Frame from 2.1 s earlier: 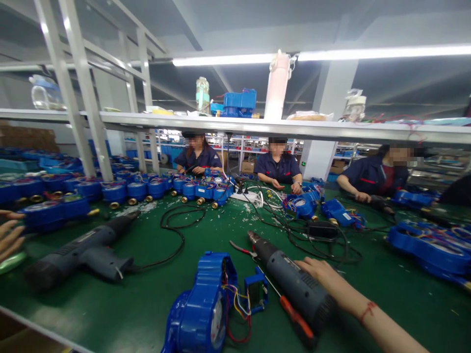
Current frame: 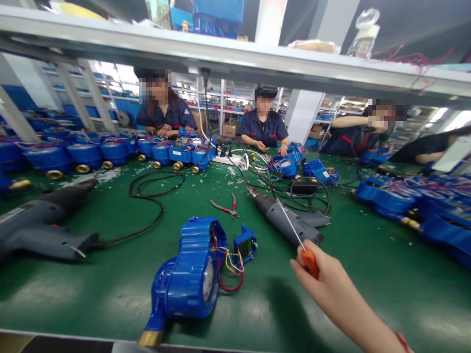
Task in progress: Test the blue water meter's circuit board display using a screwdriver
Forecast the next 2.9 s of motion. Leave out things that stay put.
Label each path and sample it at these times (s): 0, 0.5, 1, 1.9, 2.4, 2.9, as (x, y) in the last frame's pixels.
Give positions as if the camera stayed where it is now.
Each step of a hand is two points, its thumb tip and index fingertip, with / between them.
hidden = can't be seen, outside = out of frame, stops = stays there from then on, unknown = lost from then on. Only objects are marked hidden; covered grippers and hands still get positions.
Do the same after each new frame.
orange-handled flathead screwdriver: (305, 251) (253, 234) (261, 246) (254, 254) (285, 286) (274, 327)
LCD circuit board in blue casing: (245, 246) (243, 248) (248, 281) (243, 291) (244, 296) (243, 295)
right hand: (292, 260)/(301, 268) (259, 246)/(246, 240) (265, 268)/(269, 271) (259, 271)/(253, 271) (279, 294)/(257, 282) (283, 337)/(247, 321)

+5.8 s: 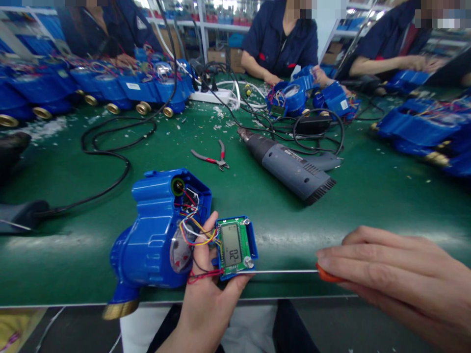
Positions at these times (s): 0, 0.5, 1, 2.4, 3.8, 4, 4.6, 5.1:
orange-handled flathead screwdriver: (319, 272) (316, 269) (302, 226) (349, 248) (343, 270) (339, 272) (331, 270) (329, 269)
right hand: (355, 284)/(319, 272) (347, 279)/(316, 268) (309, 236)/(305, 223) (385, 277)/(374, 254) (429, 288)/(377, 263) (445, 300)/(378, 269) (424, 306)/(364, 270) (413, 294)/(356, 262)

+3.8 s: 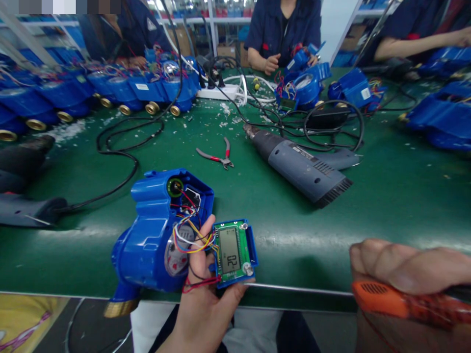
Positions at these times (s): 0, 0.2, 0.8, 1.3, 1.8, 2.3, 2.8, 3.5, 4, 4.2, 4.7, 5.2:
orange-handled flathead screwdriver: (356, 292) (351, 294) (341, 292) (339, 290) (339, 288) (338, 288) (333, 287) (347, 273) (356, 249) (360, 247) (367, 247) (371, 244)
LCD circuit board in blue casing: (234, 252) (234, 252) (234, 252) (234, 252) (233, 252) (233, 252) (233, 252) (233, 251) (238, 252) (239, 252) (242, 255) (244, 257)
left hand: (250, 266)/(203, 219) (249, 267)/(202, 220) (252, 265)/(209, 221) (251, 265)/(209, 219) (251, 265)/(201, 218) (252, 266)/(202, 218) (251, 267)/(210, 219) (253, 267)/(206, 216) (262, 275)/(217, 221) (265, 278)/(221, 225) (265, 279)/(225, 228) (261, 264)/(232, 232)

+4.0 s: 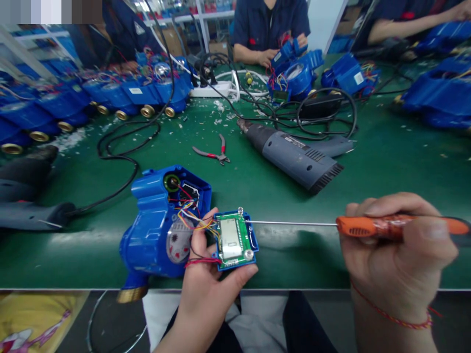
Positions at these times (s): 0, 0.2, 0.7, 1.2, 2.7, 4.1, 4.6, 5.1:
orange-handled flathead screwdriver: (341, 226) (345, 224) (351, 223) (355, 220) (354, 237) (322, 245) (320, 243) (316, 247)
LCD circuit board in blue casing: (235, 239) (236, 239) (239, 241) (240, 243) (237, 229) stops
left hand: (258, 258)/(214, 213) (261, 259)/(218, 216) (259, 260)/(223, 219) (254, 245)/(230, 222) (252, 245)/(217, 205) stops
right hand: (425, 217)/(375, 221) (434, 215)/(379, 220) (434, 210)/(386, 220) (449, 211)/(390, 217) (431, 231)/(396, 231) (376, 234)/(352, 237) (372, 231)/(351, 234) (375, 247)/(348, 242)

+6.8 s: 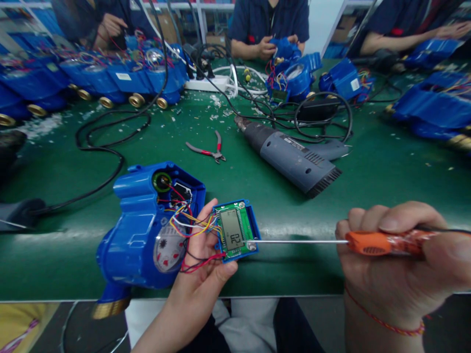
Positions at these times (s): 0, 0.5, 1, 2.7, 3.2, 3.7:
orange-handled flathead screwdriver: (352, 242) (346, 238) (370, 253) hidden hidden (323, 295)
LCD circuit board in blue casing: (236, 229) (233, 237) (233, 238) (234, 242) stops
left hand: (234, 253)/(209, 204) (256, 262)/(206, 201) (251, 257)/(217, 210) (247, 258)/(212, 209) (248, 259)/(217, 206) (207, 241)/(216, 207)
right hand: (460, 233)/(390, 236) outside/(388, 231) (404, 282)/(394, 256) unknown

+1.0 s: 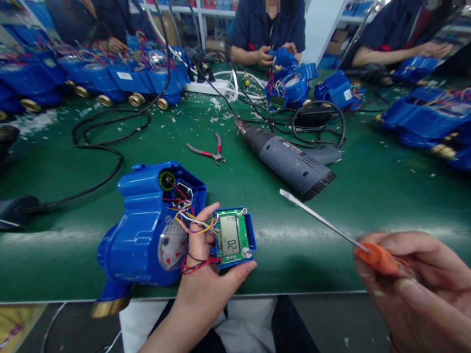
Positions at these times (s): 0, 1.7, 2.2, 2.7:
orange-handled flathead screwdriver: (362, 250) hidden hidden (320, 287)
left hand: (251, 255)/(218, 210) (247, 256)/(213, 209) (248, 257)/(218, 205) (210, 239)/(217, 206)

